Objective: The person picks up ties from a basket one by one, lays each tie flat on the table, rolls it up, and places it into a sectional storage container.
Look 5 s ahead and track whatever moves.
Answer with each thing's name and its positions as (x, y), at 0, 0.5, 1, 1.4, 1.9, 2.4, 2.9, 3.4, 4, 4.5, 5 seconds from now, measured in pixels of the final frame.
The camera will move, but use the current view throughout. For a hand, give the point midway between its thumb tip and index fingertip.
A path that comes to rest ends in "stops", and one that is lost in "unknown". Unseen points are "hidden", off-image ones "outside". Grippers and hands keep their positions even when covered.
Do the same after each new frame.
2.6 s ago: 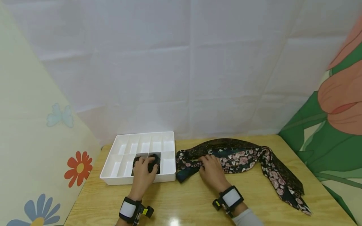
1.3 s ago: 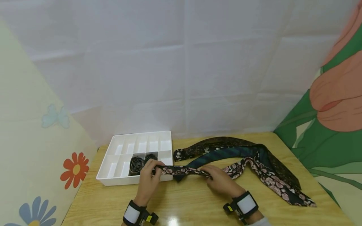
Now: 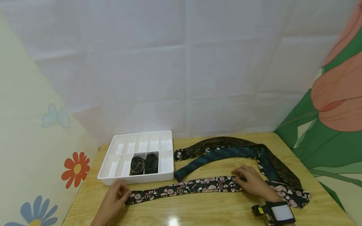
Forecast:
black tie with pink floral print: (212, 185) (209, 188) (203, 191) (203, 188) (203, 188) (221, 187) (216, 188) stops
left hand: (138, 192) (130, 190) (123, 189) (123, 190) (130, 189) (134, 190) (143, 188) (147, 189) (154, 188) (148, 189) (150, 187)
right hand: (240, 178) (245, 184) (258, 187) (260, 183) (221, 190) (197, 191) (175, 195) (163, 198) stops

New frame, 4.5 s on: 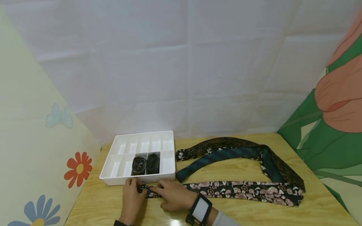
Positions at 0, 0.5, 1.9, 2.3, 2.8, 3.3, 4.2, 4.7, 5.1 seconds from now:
left hand: (150, 189) (152, 188) (165, 193) (169, 192) (172, 195) (173, 198) (175, 200) (178, 200) (179, 201)
right hand: (162, 198) (162, 198) (168, 195) (168, 194) (171, 195) (173, 197) (176, 201) (178, 201) (180, 203)

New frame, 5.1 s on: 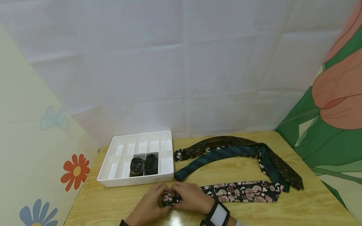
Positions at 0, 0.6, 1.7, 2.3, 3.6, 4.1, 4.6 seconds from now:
black tie with pink floral print: (219, 193) (219, 193) (218, 193) (217, 193) (182, 203) stops
left hand: (178, 202) (179, 202) (182, 204) (183, 205) (189, 206) stops
right hand: (179, 203) (179, 203) (182, 205) (184, 206) (188, 206) stops

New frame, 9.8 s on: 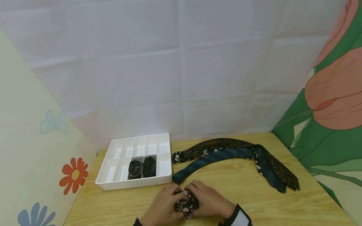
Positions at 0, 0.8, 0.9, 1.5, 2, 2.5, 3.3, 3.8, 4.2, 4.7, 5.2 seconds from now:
black tie with pink floral print: (186, 203) (186, 204) (187, 204) (186, 204) (186, 204) (186, 203) (183, 196) (184, 193) (181, 192) (177, 188) (179, 191)
left hand: (195, 207) (196, 207) (196, 206) (195, 205) (195, 205) (198, 205) (187, 189) (188, 187) (191, 187) (187, 184) (191, 192)
right hand: (192, 204) (194, 206) (194, 206) (192, 204) (192, 205) (190, 203) (190, 195) (190, 193) (187, 194) (191, 185) (190, 194)

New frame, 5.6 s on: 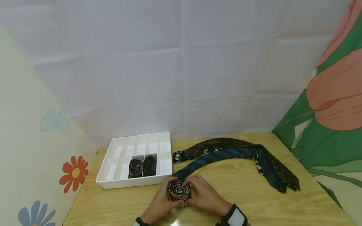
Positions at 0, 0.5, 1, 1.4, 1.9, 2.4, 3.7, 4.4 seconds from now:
black tie with pink floral print: (179, 190) (181, 191) (176, 188) (160, 162) (161, 157) (163, 160) (164, 164) (164, 164)
blue and green striped tie: (230, 153) (230, 153) (230, 153) (230, 153) (230, 153) (230, 153) (228, 159) (216, 174)
left hand: (189, 189) (191, 192) (186, 190) (169, 162) (169, 158) (170, 161) (191, 190) (161, 195)
right hand: (190, 193) (190, 194) (187, 187) (178, 170) (177, 158) (176, 158) (188, 184) (224, 173)

